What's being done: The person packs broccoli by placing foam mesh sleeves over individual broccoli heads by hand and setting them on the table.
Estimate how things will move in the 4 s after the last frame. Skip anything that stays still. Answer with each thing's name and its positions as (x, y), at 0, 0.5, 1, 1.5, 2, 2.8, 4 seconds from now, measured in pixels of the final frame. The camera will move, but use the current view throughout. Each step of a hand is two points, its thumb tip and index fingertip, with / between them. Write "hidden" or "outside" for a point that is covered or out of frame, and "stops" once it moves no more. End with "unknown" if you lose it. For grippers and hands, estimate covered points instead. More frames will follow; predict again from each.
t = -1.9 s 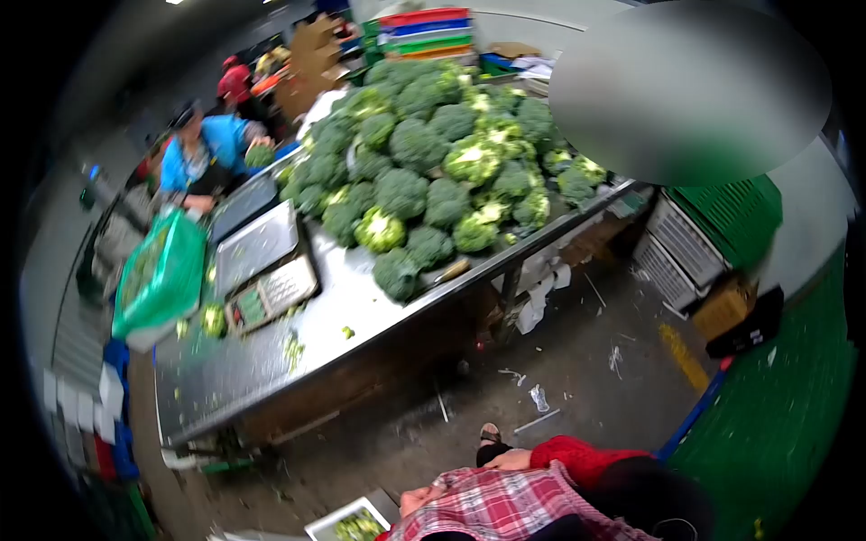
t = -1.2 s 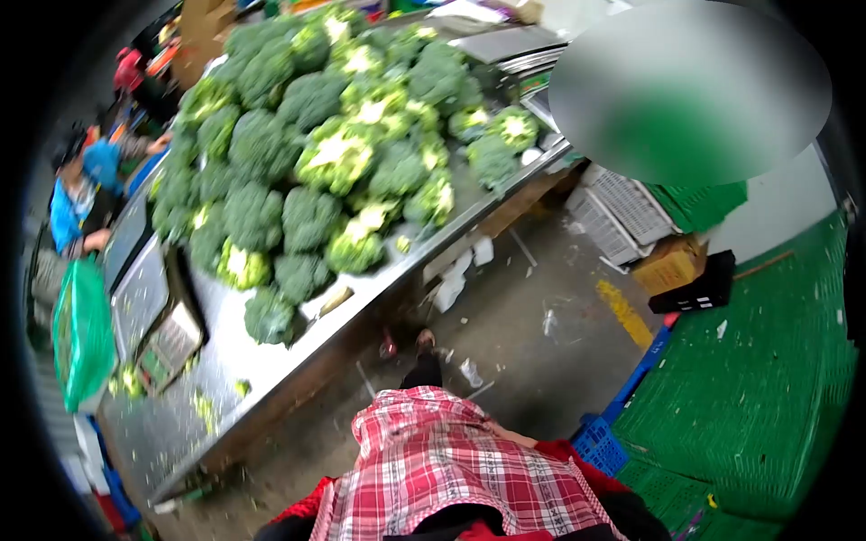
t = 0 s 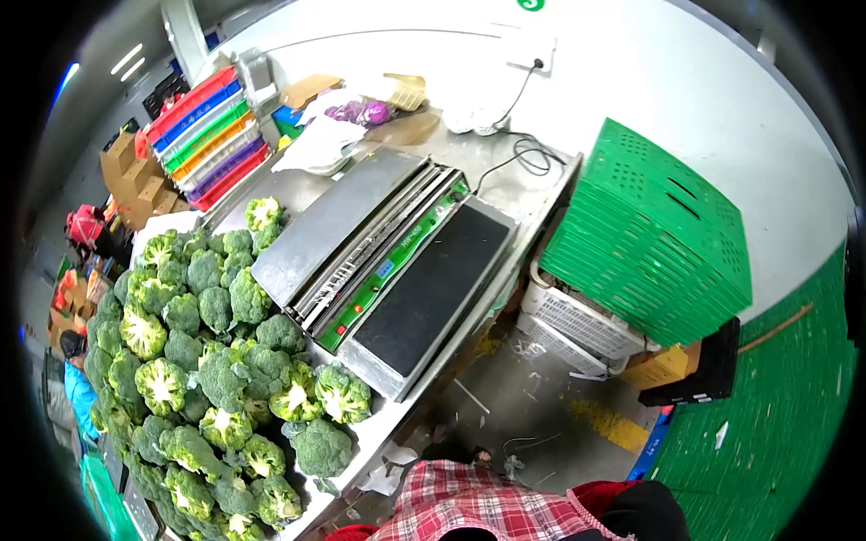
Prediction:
steel film wrapping machine: (386, 264) (386, 264) (373, 253) (385, 245) stops
wooden-handled knife: outside outside outside outside outside outside (316, 450)
right hand: (529, 468)/(528, 468) (521, 355)/(523, 365) (465, 209)/(474, 194) (476, 194)/(482, 186) (487, 323)/(494, 328) (430, 356)/(439, 356) (294, 419)/(289, 414)

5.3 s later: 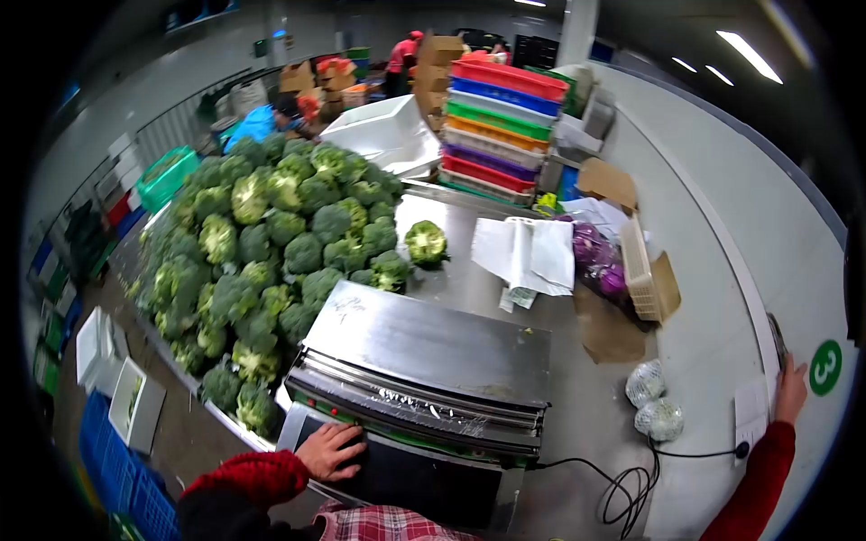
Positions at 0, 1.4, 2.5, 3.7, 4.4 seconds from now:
small broccoli head: (257, 408) (239, 406) (234, 394) stops
left hand: (358, 467)/(365, 445) (205, 401)/(197, 373) (196, 371)/(208, 364) (149, 356)/(150, 360) (193, 387)/(194, 368)
right hand: (789, 375)/(794, 356) (207, 400)/(207, 385) (187, 386)/(199, 349) (269, 319)/(285, 307) (223, 388)/(239, 375)

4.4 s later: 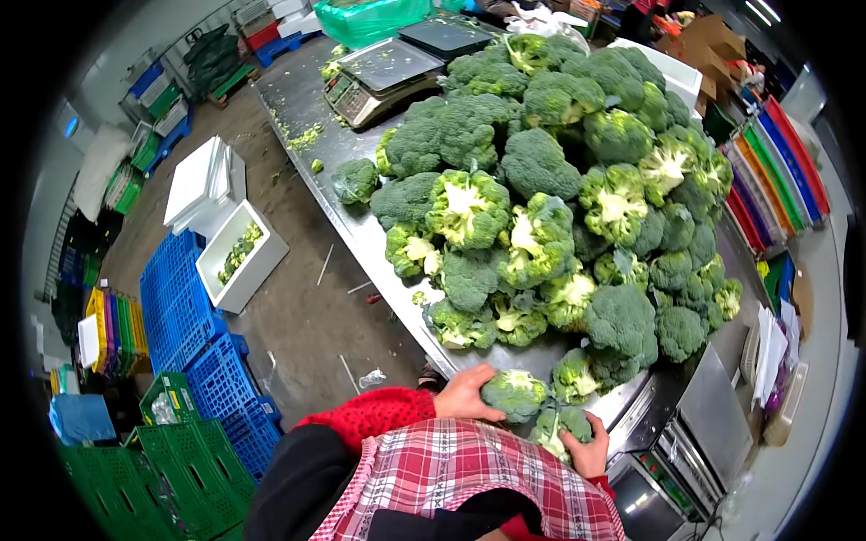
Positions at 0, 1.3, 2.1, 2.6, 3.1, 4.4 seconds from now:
leafy broccoli head: (514, 395) (358, 232) stops
small broccoli head: (562, 429) (646, 359) (640, 364) (612, 356) (612, 356) (575, 384)
white foam mesh sleeve: hidden hidden (439, 83) (590, 420) (572, 429) (609, 396)
left hand: (500, 414)/(499, 378) (327, 209)/(336, 211) (420, 90)/(424, 70) (584, 403)/(589, 389) (584, 390)/(589, 389) (568, 350)/(581, 332)
right hand: (563, 434)/(581, 415) (658, 354)/(677, 346) (655, 359)/(684, 354) (666, 393)/(689, 383) (590, 408)/(592, 399) (629, 419)/(638, 399)

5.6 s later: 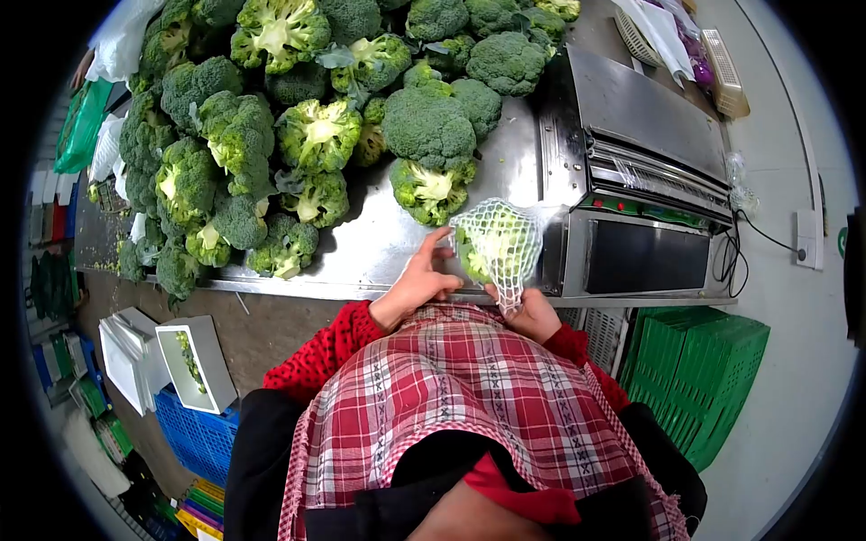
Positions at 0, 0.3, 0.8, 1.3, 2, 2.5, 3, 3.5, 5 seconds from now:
small broccoli head: (495, 243) (503, 230) (490, 263) (457, 260) (482, 251) stops
pale-stemmed broccoli head: (430, 187) (430, 187) (430, 187) (430, 187) (411, 197) (340, 178) (385, 181) (427, 186) (427, 186)
large broccoli head: (428, 128) (428, 128) (428, 128) (428, 128) (428, 128) (428, 128) (428, 128) (428, 128) (459, 105)
white foam mesh sleeve: (498, 249) (503, 233) (495, 245) (454, 258) (482, 254) stops
white foam mesh sleeve: hidden hidden hidden hidden hidden (74, 106) (170, 323) (355, 302) (472, 135)
left hand: (457, 274)/(450, 249) (470, 248)/(458, 226) (470, 235)/(468, 216) (437, 294)/(439, 261) unknown
right hand: (498, 302)/(491, 285) (505, 280)/(533, 246) (509, 244)/(504, 242) (479, 296)/(477, 264) (377, 215)/(371, 178) (249, 213)/(239, 185) (240, 238)/(209, 214) (402, 233)/(401, 220) (520, 113)/(501, 107)

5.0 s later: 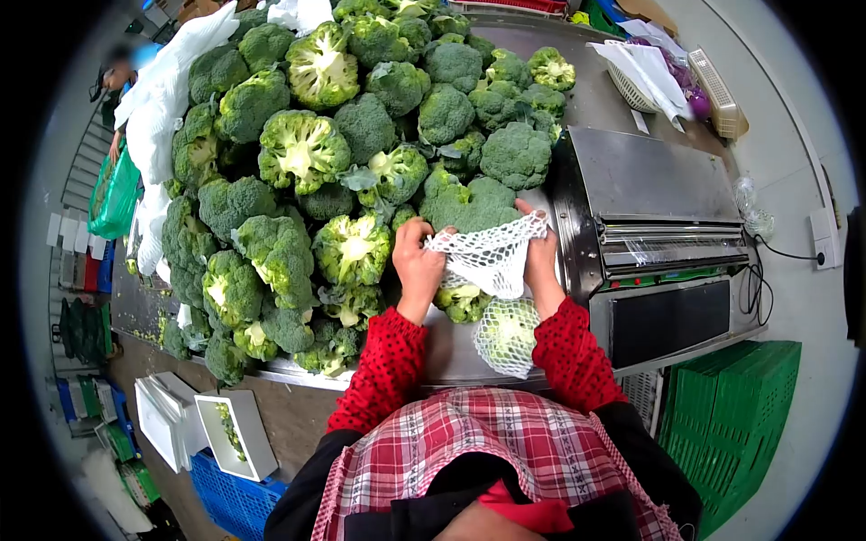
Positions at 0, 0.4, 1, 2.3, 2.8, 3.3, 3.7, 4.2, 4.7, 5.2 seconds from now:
small broccoli head: (509, 335) (509, 335) (509, 335) (534, 293) (531, 286) stops
pale-stemmed broccoli head: (463, 300) (463, 300) (463, 300) (463, 300) (416, 310) (433, 338) stops
large broccoli head: (476, 219) (498, 282) (447, 364) (511, 356) stops
white foam mesh sleeve: (509, 338) (509, 338) (509, 338) (534, 293) (531, 286) stops
white foam mesh sleeve: (490, 254) (495, 291) (449, 363) (511, 358) stops
white foam mesh sleeve: hidden hidden hidden hidden (142, 178) (251, 283) (397, 375) (378, 436) (413, 426) (421, 381)
left hand: (443, 231)/(429, 229) (447, 261)/(448, 263) (397, 400)/(412, 390) (152, 182)/(142, 168) (151, 193)/(145, 177) (182, 285)/(172, 270) (351, 369)/(352, 352) (374, 340)/(379, 353) (385, 364)/(401, 369) (383, 375)/(391, 364)
right hand: (533, 212)/(516, 207) (544, 228)/(508, 234) (494, 384)/(474, 390) (534, 315)/(548, 304) (421, 333)/(406, 318) (303, 373)/(274, 348) (405, 339)/(387, 324) (433, 395)/(417, 377) (433, 437)/(421, 410) (461, 388)/(468, 379)

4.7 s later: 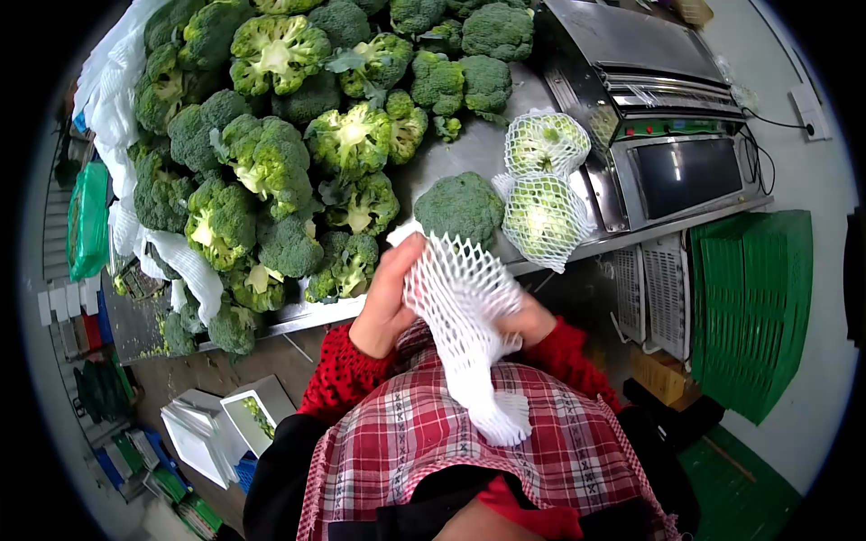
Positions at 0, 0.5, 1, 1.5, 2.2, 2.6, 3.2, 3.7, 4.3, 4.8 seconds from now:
pale-stemmed broccoli head: (459, 211) (459, 211) (479, 219) (472, 237) (489, 255) (454, 177) (475, 212) stops
white foam mesh sleeve: (464, 318) (456, 270) (463, 246) (471, 244) (490, 256) (457, 177) (475, 212) stops
white foam mesh sleeve: (189, 270) (189, 270) (189, 270) (189, 270) (189, 270) (189, 270) (189, 270) (331, 302) (405, 335) (308, 359)
left hand: (415, 240)/(436, 244) (413, 264)/(421, 246) (414, 210)/(430, 207) (409, 198)/(448, 200) (439, 245)/(460, 239) (424, 237)/(405, 227) (262, 262)/(239, 258) (261, 328)/(255, 289) (282, 261)/(292, 260) (274, 346)/(280, 339)
right hand: (492, 321)/(468, 295) (501, 269)/(507, 257) (525, 231)/(511, 229) (527, 206)/(506, 202) (519, 235)/(497, 238) (535, 216)/(531, 215) (469, 270)/(452, 251) (262, 264)/(244, 234) (339, 223)/(337, 215) (302, 279)/(286, 284)

